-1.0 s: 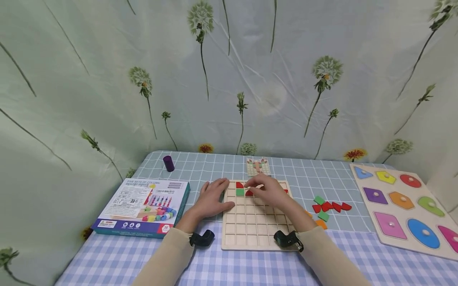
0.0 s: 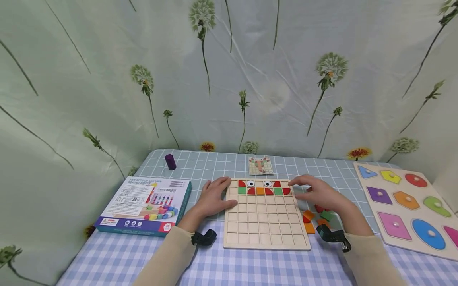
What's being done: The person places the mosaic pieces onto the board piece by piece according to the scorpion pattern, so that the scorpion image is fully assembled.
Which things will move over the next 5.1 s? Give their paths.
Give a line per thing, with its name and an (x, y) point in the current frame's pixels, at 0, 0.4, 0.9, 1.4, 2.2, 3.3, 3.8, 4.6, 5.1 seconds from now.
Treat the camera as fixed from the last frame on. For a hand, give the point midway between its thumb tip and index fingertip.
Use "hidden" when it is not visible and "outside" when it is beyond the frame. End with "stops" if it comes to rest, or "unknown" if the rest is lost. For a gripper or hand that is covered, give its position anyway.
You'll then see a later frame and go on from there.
red quarter-circle mosaic piece: (319, 209) (319, 209) (319, 209) (318, 208) (314, 205) (306, 188) (302, 183) (286, 184) (276, 186)
right hand: (290, 193) (308, 202) (313, 206) (315, 206) (312, 208) (307, 190) (302, 183) (285, 185) (275, 187)

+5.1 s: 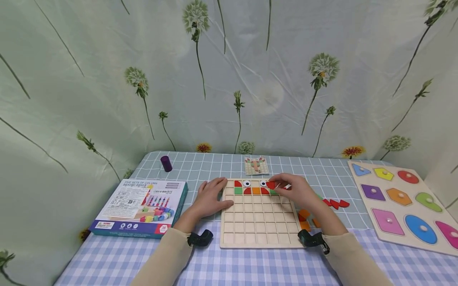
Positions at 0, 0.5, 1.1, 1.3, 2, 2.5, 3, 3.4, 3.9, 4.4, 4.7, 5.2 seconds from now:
red quarter-circle mosaic piece: (271, 185) (254, 188) (235, 189) (233, 189) (230, 190) stops
right hand: (270, 187) (253, 189) (233, 191) (231, 191) (229, 192) (230, 192) (230, 193) (230, 193) (235, 195) (258, 188) (271, 182) (296, 181)

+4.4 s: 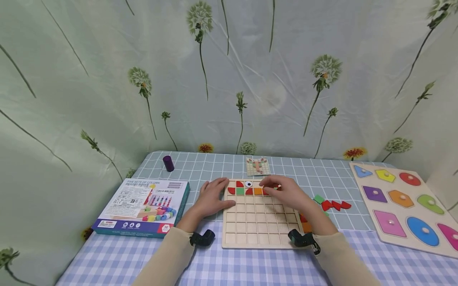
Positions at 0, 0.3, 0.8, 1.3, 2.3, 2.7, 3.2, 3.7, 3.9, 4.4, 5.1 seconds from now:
green square mosaic piece: (319, 199) (319, 199) (319, 199) (319, 199) (318, 198) (316, 197) (314, 194) (307, 186) (303, 184) (287, 184) (268, 190)
right hand: (260, 189) (273, 183) (298, 182) (307, 189) (313, 200) (313, 200) (311, 197) (300, 189) (294, 185) (281, 185) (264, 193)

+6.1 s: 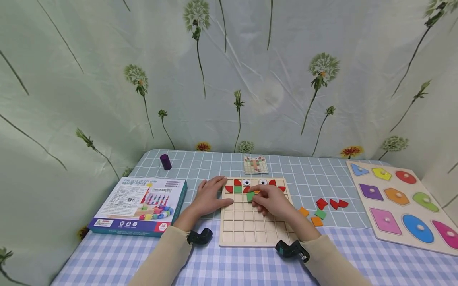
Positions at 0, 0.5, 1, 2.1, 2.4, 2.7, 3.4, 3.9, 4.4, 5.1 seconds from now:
orange square mosaic piece: (304, 211) (304, 211) (304, 211) (304, 211) (304, 211) (304, 211) (304, 211) (302, 211) (300, 207) (289, 189)
right hand: (248, 197) (246, 198) (246, 197) (251, 199) (265, 192) (281, 189) (300, 211) (300, 212) (299, 208) (287, 191)

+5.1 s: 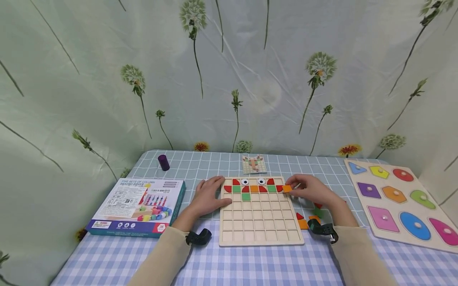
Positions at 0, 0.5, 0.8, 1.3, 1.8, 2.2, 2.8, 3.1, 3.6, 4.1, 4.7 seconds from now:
orange square mosaic piece: (287, 188) (272, 190) (267, 191) (263, 194) (259, 196) stops
right hand: (285, 190) (272, 192) (266, 194) (262, 196) (259, 197) (257, 197) (256, 198) (258, 201) (268, 195) (288, 191) (310, 205)

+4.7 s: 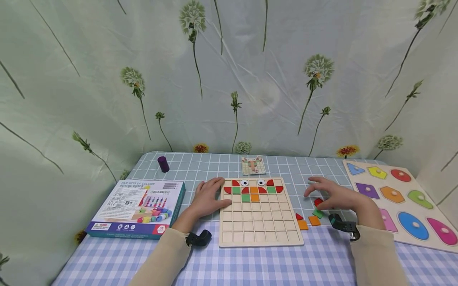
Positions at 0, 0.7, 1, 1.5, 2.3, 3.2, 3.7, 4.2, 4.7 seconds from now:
green square mosaic piece: (318, 213) (312, 209) (307, 203) (303, 194) (283, 190) (268, 196) (266, 196) stops
right hand: (310, 205) (311, 213) (305, 206) (300, 196) (280, 193) (265, 200) stops

